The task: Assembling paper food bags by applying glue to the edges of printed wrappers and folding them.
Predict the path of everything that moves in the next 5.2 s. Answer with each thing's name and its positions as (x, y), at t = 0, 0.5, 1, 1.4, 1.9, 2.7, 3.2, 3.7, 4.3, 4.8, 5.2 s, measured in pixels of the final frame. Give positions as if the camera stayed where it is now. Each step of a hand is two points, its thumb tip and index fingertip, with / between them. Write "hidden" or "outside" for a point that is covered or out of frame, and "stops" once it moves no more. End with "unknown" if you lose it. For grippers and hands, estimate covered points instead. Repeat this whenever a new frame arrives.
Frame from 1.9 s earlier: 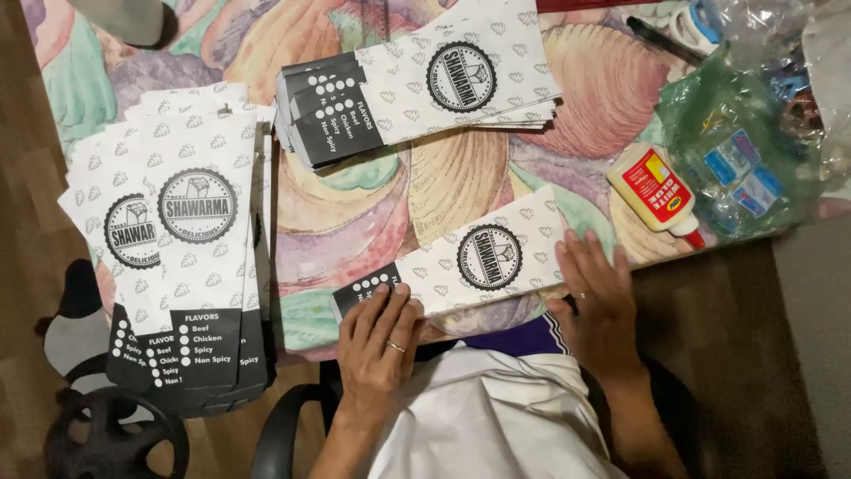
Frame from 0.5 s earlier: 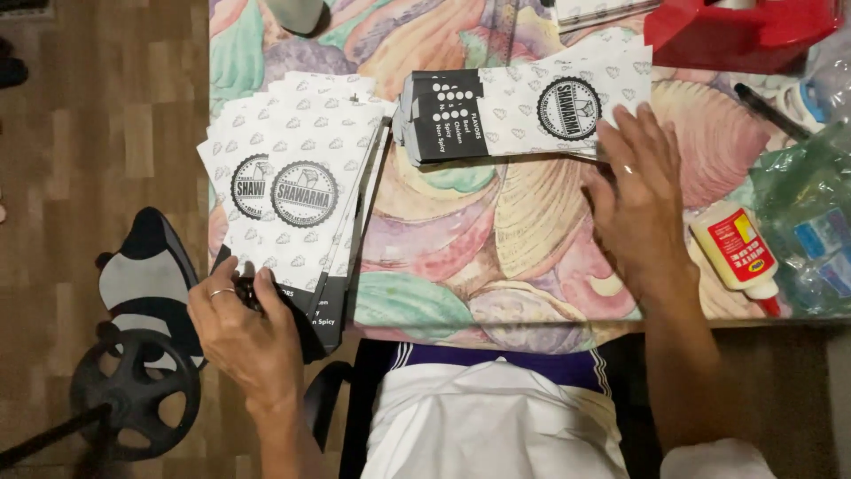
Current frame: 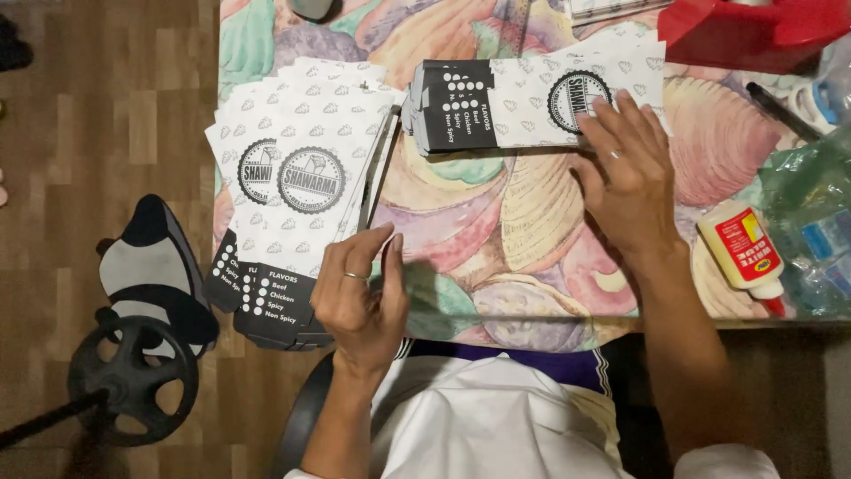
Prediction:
white glue bottle with red cap: (743, 253) (743, 253) (732, 263) (771, 304) (731, 318) (778, 309) (664, 297) (515, 284) (734, 276) stops
printed shawarma paper wrapper: (548, 104) (549, 249) (550, 245) (552, 246) (550, 247) (555, 250) (556, 244) (553, 229) (539, 246) (515, 252) (514, 251)
left hand: (396, 235)/(393, 227) (508, 277)/(504, 259) (511, 285)/(506, 266) (491, 263)/(491, 265) (502, 266)/(501, 258) (486, 252)/(495, 248) (494, 244)/(486, 243) (492, 230)/(484, 237) (503, 288)/(499, 278) (476, 293)/(484, 286) (483, 293)/(483, 289)
right hand: (565, 155)/(580, 119) (553, 290)/(553, 267) (696, 286)/(772, 242) (762, 301)/(814, 301) (711, 313)/(803, 320) (768, 301)/(814, 311) (654, 298)/(689, 287) (501, 296)/(533, 272) (741, 267)/(798, 243) (590, 282)/(588, 277) (594, 279)/(593, 272)

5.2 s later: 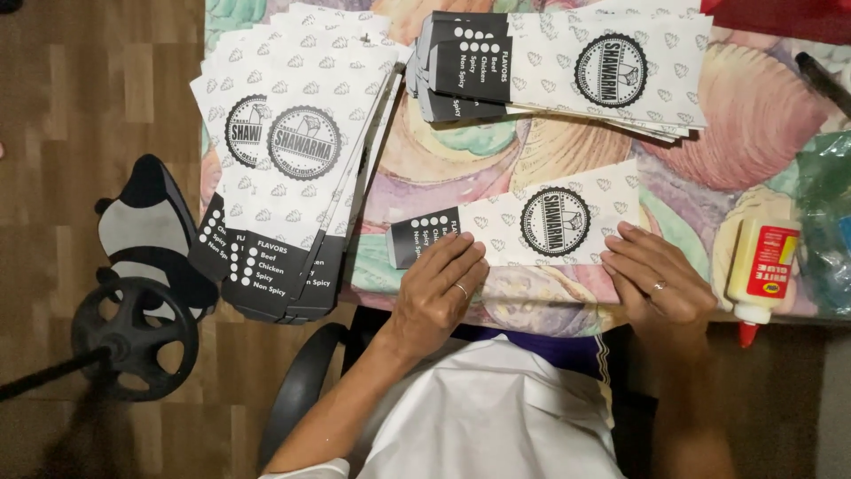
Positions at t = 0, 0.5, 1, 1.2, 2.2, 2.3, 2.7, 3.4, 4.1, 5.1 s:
white glue bottle with red cap: (765, 266) (765, 266) (765, 266) (765, 266) (765, 266) (765, 266) (765, 266) (765, 266) (783, 276) (780, 302)
printed shawarma paper wrapper: (523, 226) (523, 226) (523, 227) (523, 223) (520, 229) (519, 229) (512, 266) (277, 161) stops
printed shawarma paper wrapper: (576, 67) (576, 67) (576, 67) (576, 67) (576, 67) (576, 67) (576, 67) (550, 233) (555, 228) (561, 229)
left hand: (486, 271)/(487, 266) (438, 268)/(448, 262) (482, 286)/(488, 263) (485, 287)/(488, 264) (500, 308)/(491, 228) (495, 307)/(491, 226) (449, 301)/(469, 281) (323, 202)/(306, 183) (490, 257)/(505, 242) (496, 230)/(490, 233)
right hand: (607, 260)/(606, 253) (614, 262)/(610, 254) (536, 229)/(534, 207) (537, 248)/(544, 188) (536, 252)/(563, 180) (577, 217)/(616, 158) (639, 125)/(649, 96) (555, 275)/(561, 248) (775, 277)/(805, 266) (771, 299)/(816, 300)

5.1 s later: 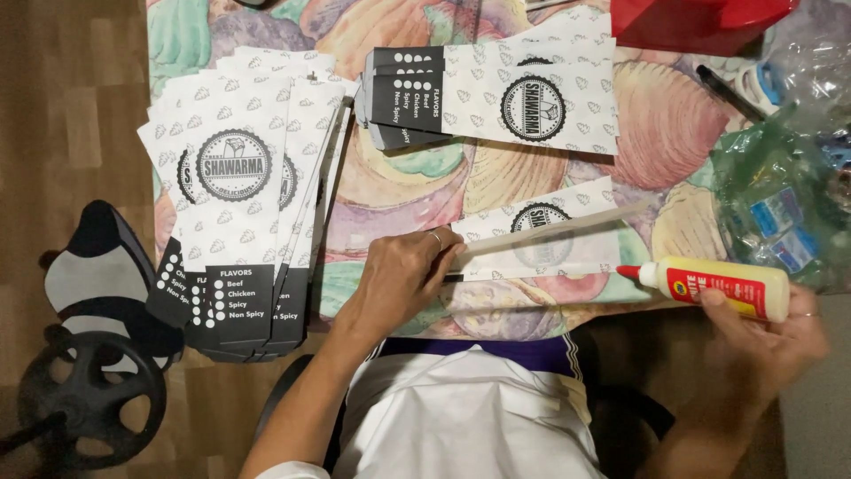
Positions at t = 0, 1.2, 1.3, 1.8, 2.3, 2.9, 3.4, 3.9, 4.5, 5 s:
white glue bottle with red cap: (714, 286) (499, 265) (593, 249) (684, 239) (683, 250) stops
left hand: (454, 246)/(450, 250) (453, 229)/(451, 234) (460, 241)/(455, 248) (466, 273)/(462, 272) (471, 277)/(470, 279) (460, 294)/(466, 276) (445, 302)/(466, 277) (532, 254)/(522, 207) (423, 273)/(406, 227) (424, 274)/(405, 229)
right hand: (706, 284)/(743, 281) (495, 279)/(524, 250) (604, 256)/(626, 228) (676, 231)/(725, 207) (578, 268)/(576, 266) (578, 264)/(581, 264) (491, 263)/(494, 212) (536, 271)/(574, 189) (459, 324)/(496, 218) (474, 342)/(517, 253)

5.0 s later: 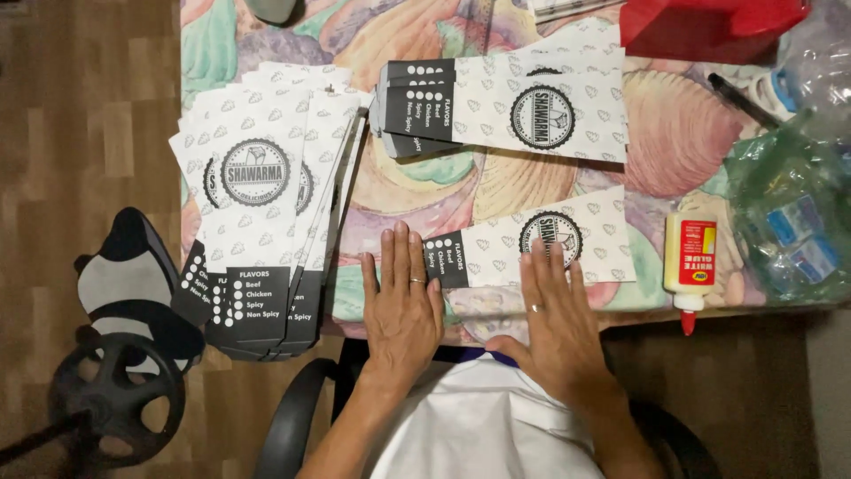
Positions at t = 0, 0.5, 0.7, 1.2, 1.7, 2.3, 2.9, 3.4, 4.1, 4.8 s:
white glue bottle with red cap: (691, 259) (691, 259) (691, 259) (691, 259) (692, 258) (740, 285) (732, 280) (706, 277) (492, 263) (536, 305)
printed shawarma paper wrapper: (520, 249) (518, 259) (502, 306) (261, 206) stops
printed shawarma paper wrapper: (512, 114) (512, 114) (512, 114) (518, 176) (524, 232) (530, 237) (530, 233) (538, 228) (530, 214) (526, 236)
left hand: (434, 279)/(415, 234) (500, 313)/(501, 254) (477, 358)/(479, 288) (246, 244)/(183, 219) (479, 258)/(484, 228) (459, 250)/(471, 243) (465, 238)/(459, 234) (466, 226)/(461, 228) (464, 213)/(457, 222) (487, 264)/(482, 241)
right hand: (482, 346)/(524, 258) (588, 283)/(627, 221) (602, 179)/(617, 142) (559, 203)/(542, 186) (688, 271)/(745, 242) (727, 288)/(777, 276) (727, 276)/(762, 279) (698, 279)/(735, 281) (490, 275)/(521, 258) (542, 312)/(542, 258)

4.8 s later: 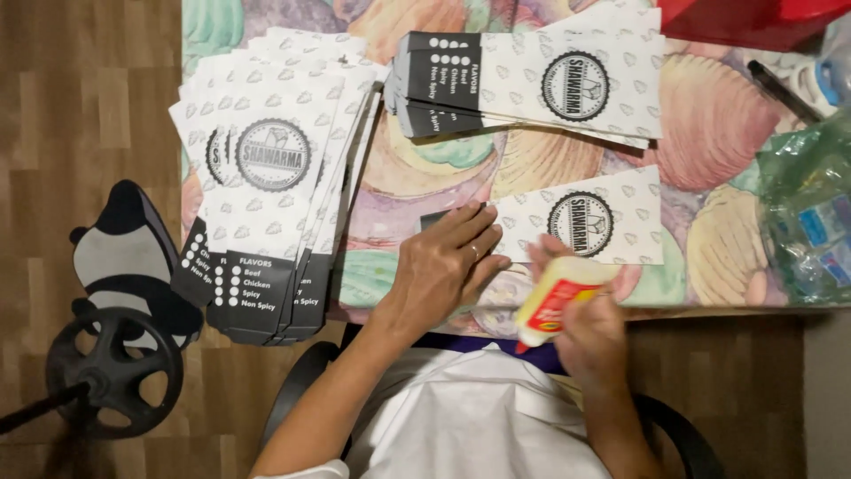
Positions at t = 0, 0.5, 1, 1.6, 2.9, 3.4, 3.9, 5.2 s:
white glue bottle with red cap: (561, 301) (705, 302) (756, 233) (745, 250) (790, 303) (720, 305) (739, 295) (535, 265)
printed shawarma paper wrapper: (549, 228) (549, 224) (536, 281) (281, 170) (293, 177) stops
printed shawarma paper wrapper: (543, 80) (543, 80) (543, 80) (541, 155) (550, 234) (551, 235) (556, 231) (557, 201)
left hand: (508, 256)/(503, 231) (519, 270)/(530, 231) (490, 306)/(500, 301) (233, 221)/(211, 204) (503, 263)/(499, 252) (476, 241)/(491, 250) (494, 234)/(481, 244) (491, 202)/(487, 215)
right hand: (564, 308)/(564, 251) (721, 302)/(724, 263) (736, 212)/(801, 181) (592, 183)/(584, 180) (787, 301)/(828, 305) (698, 307)/(763, 288) (722, 291)/(763, 289) (526, 278)/(560, 261)

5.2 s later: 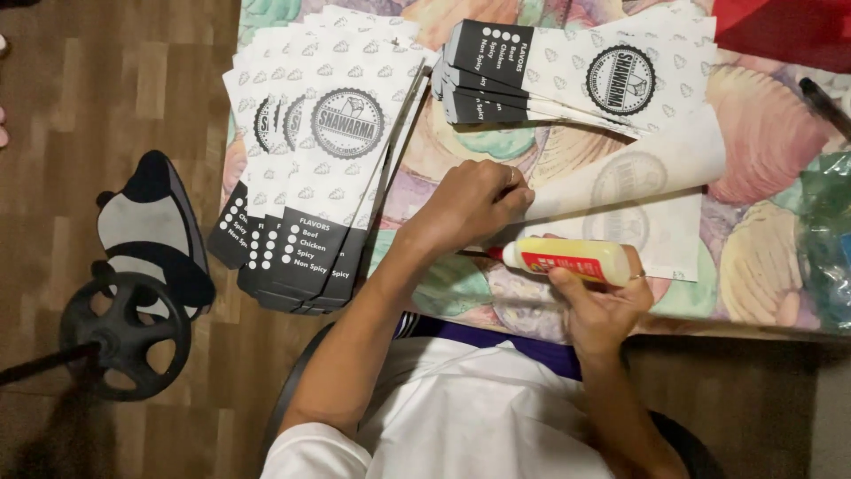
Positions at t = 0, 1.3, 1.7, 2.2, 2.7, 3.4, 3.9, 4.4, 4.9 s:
white glue bottle with red cap: (565, 259) (631, 314) (766, 261) (785, 267) (785, 267) (846, 327) (706, 286) (827, 309) (720, 289)
printed shawarma paper wrapper: (592, 200) (579, 231) (564, 277) (335, 136) (310, 137) stops
printed shawarma paper wrapper: (586, 69) (586, 69) (586, 69) (587, 70) (581, 230) (582, 232) (587, 228) stops
left hand: (526, 193)/(520, 206) (535, 293)/(546, 247) (522, 305)/(533, 296) (290, 181)/(276, 163) (509, 239)/(504, 217) (527, 260)/(544, 244) (533, 246)/(525, 246) (516, 248)/(523, 241) (529, 222)/(516, 235)
right hand: (551, 273)/(587, 260) (632, 315)/(619, 270) (745, 267)/(779, 254) (609, 136)/(628, 87) (733, 279)/(713, 238) outside (682, 286)/(724, 287) (809, 297)/outside (707, 287)/(741, 288)

